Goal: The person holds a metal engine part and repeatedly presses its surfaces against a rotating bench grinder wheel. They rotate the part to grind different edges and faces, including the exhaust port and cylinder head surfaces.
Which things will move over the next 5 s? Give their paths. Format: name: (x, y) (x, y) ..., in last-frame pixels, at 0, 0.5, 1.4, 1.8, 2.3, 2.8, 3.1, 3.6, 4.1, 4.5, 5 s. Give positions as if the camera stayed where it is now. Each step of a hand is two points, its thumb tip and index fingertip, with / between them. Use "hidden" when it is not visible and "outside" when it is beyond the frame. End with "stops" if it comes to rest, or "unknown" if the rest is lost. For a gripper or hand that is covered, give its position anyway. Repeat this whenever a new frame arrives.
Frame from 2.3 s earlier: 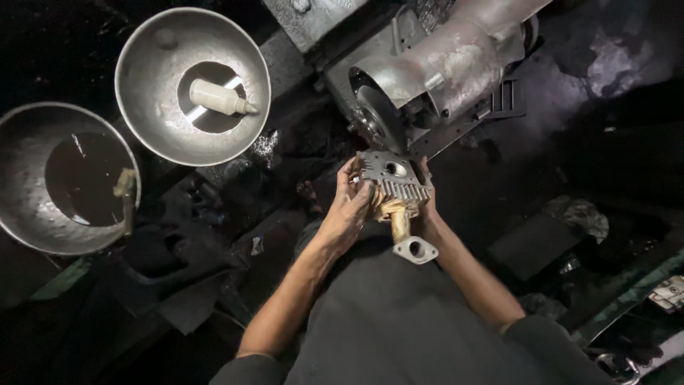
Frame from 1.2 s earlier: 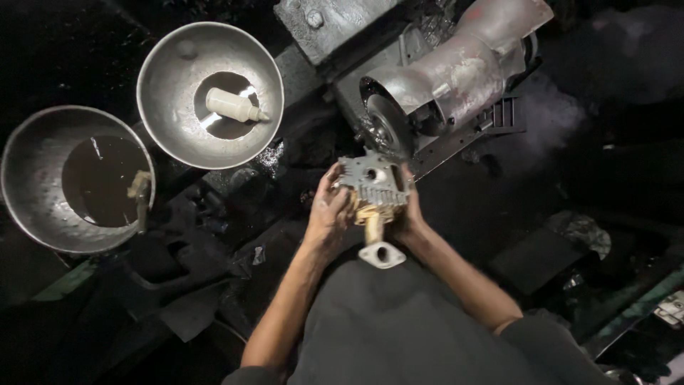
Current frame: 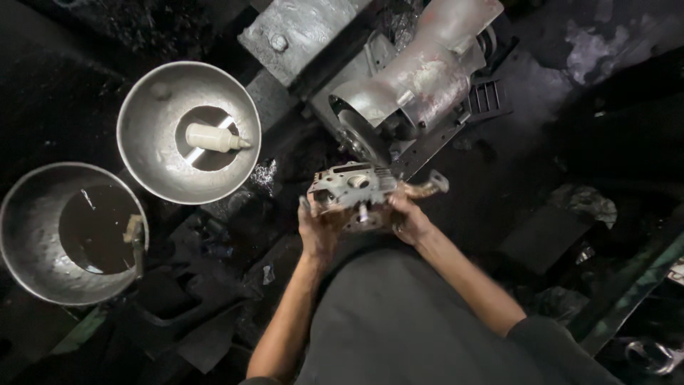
metal cylinder head with flanged pipe: (358, 195) (387, 193) (395, 197) (365, 198) (387, 192) (360, 190) (349, 191) (388, 197) (431, 213) (401, 215) (372, 191)
left hand: (300, 198)/(325, 179) (372, 195)/(354, 168) (375, 202)/(363, 175) (352, 212)/(327, 176) (365, 188)/(358, 167) (342, 193)/(326, 169) (328, 213)/(310, 172) (368, 198)/(357, 169) (399, 233)/(411, 178) (366, 235)/(376, 193) (345, 189)/(347, 172)
right hand: (393, 201)/(380, 186) (423, 192)/(397, 175) (435, 198)/(408, 179) (396, 192)/(385, 189) (425, 191)/(401, 175) (400, 182)/(375, 173) (390, 180)/(365, 170) (427, 198)/(400, 182) (442, 257)/(473, 206) (430, 182)/(394, 184) (404, 163)/(374, 163)

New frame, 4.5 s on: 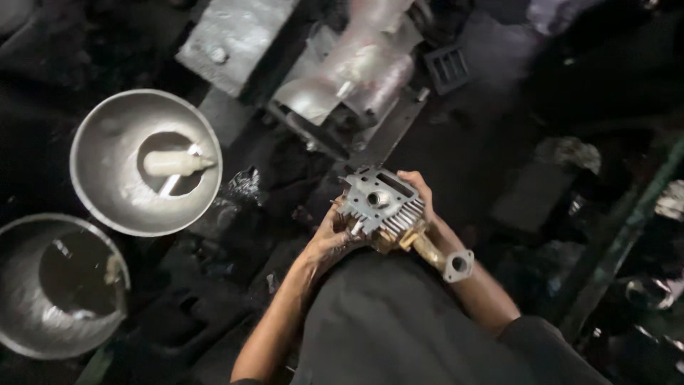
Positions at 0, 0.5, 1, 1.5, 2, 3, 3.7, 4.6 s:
metal cylinder head with flanged pipe: (382, 209) (351, 189) (355, 187) (397, 187) (401, 204) (354, 196) (348, 208) (340, 198)
left hand: (348, 236)/(355, 190) (322, 192)/(322, 174) (328, 179)/(331, 167) (369, 193)/(363, 172) (383, 224)/(373, 182) (334, 184)/(356, 190) (331, 202)/(336, 187) (320, 188)/(341, 190)
right hand: (405, 170)/(370, 179) (379, 154)/(349, 159) (389, 151)/(358, 155) (432, 164)/(403, 157) (435, 195)/(409, 163) (356, 177)/(363, 159) (351, 198)/(354, 177) (337, 185)/(356, 160)

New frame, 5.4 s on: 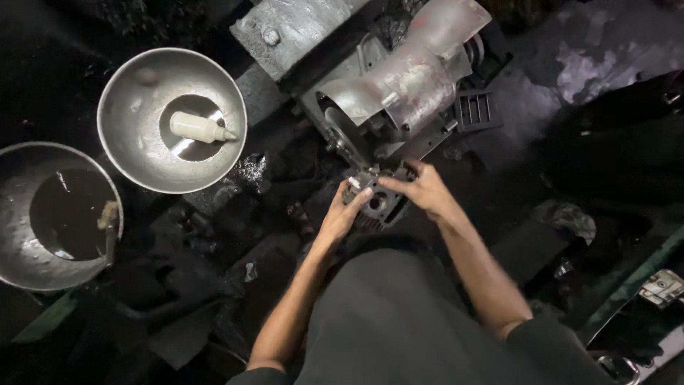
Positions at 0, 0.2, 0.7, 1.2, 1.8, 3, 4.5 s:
metal cylinder head with flanged pipe: (377, 199) (381, 195) (380, 186) (376, 180) stops
left hand: (368, 191)/(363, 179) (364, 185)/(369, 178) (376, 205)/(354, 172) (370, 186)/(357, 170) (371, 198)/(354, 165) (366, 185)/(372, 164) (358, 194)/(364, 167)
right hand: (383, 183)/(388, 167) (381, 176)/(386, 157) (389, 192)/(395, 165) (374, 188)/(385, 154) (374, 197)/(391, 164) (354, 186)/(380, 151) (370, 192)/(393, 156)

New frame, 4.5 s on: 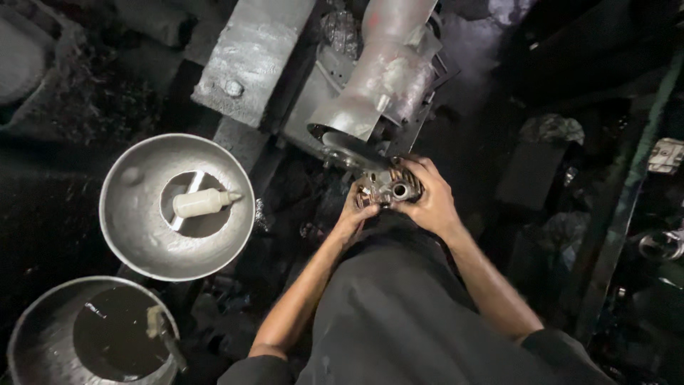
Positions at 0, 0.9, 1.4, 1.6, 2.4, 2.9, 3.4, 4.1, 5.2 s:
metal cylinder head with flanged pipe: (387, 187) (376, 206) (393, 207) (405, 191) (400, 179) (413, 191) (399, 178) (391, 191) (389, 188)
left hand: (377, 210)/(369, 179) (374, 234)/(355, 191) (350, 212)/(355, 211) (365, 201)/(370, 191) (364, 193)/(365, 184) (364, 200)/(367, 189) (387, 192)/(392, 193) (355, 205)/(360, 195) (361, 203)/(367, 191)
right hand: (393, 208)/(402, 165) (383, 227)/(391, 187) (402, 234)/(415, 191) (409, 214)/(419, 170) (404, 200)/(414, 157) (420, 209)/(435, 167) (393, 192)/(404, 146) (395, 210)/(406, 170) (393, 207)/(396, 169)

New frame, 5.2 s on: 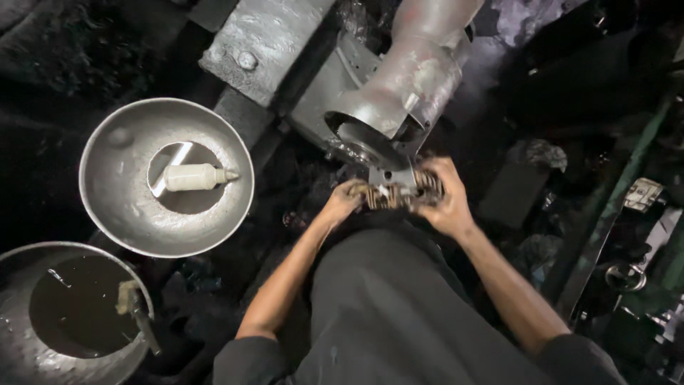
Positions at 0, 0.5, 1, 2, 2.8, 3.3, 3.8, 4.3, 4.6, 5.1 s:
metal cylinder head with flanged pipe: (401, 186) (405, 182) (419, 196) (422, 199) (409, 208) (410, 197) (407, 196) (451, 185) (422, 181) (439, 180)
left hand: (363, 196)/(370, 185) (365, 194)/(374, 184) (368, 210)/(365, 201) (364, 212)/(375, 220) (363, 228)/(369, 233) (360, 185)/(362, 176) (356, 182)/(360, 175) (367, 191)/(369, 183) (346, 163)/(355, 159) (363, 181)/(363, 181)
right hand: (410, 207)/(422, 168) (408, 205)/(423, 167) (431, 222)/(445, 178) (437, 165)/(416, 169) (426, 175)/(405, 179) (434, 175)/(409, 172) (433, 177)/(410, 173) (482, 190)/(473, 167) (442, 177)/(452, 163) (457, 152)/(436, 155)

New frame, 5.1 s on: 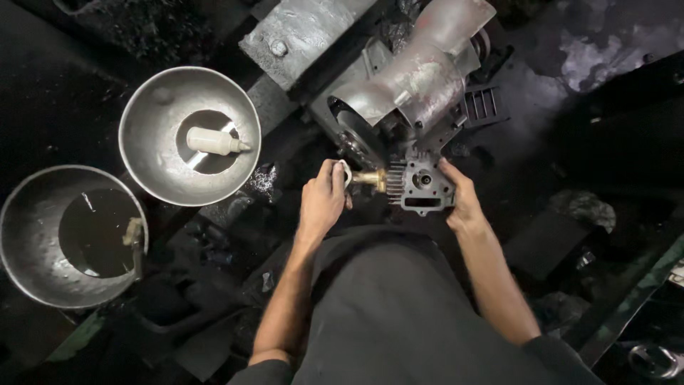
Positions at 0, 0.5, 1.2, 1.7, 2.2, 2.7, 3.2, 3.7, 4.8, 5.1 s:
metal cylinder head with flanged pipe: (419, 183) (408, 187) (448, 193) (425, 188) (417, 191) (443, 195) (390, 222) (388, 206) (394, 189) (400, 192)
left hand: (340, 167)/(344, 170) (346, 152)/(347, 165) (373, 199)/(370, 180) (353, 179)/(352, 165) (342, 157)/(348, 156) (366, 194)/(365, 184) (312, 213)/(350, 211) (343, 192)/(349, 182) (367, 174)/(369, 169) (373, 184)/(372, 173)
right hand: (444, 161)/(426, 163) (428, 164)/(410, 168) (492, 169)/(450, 161) (460, 174)/(431, 170) (451, 170)/(419, 168) (485, 187)/(447, 172) (434, 191)/(407, 201) (401, 226)/(410, 174) (413, 191)/(416, 166) (427, 199)/(422, 172)

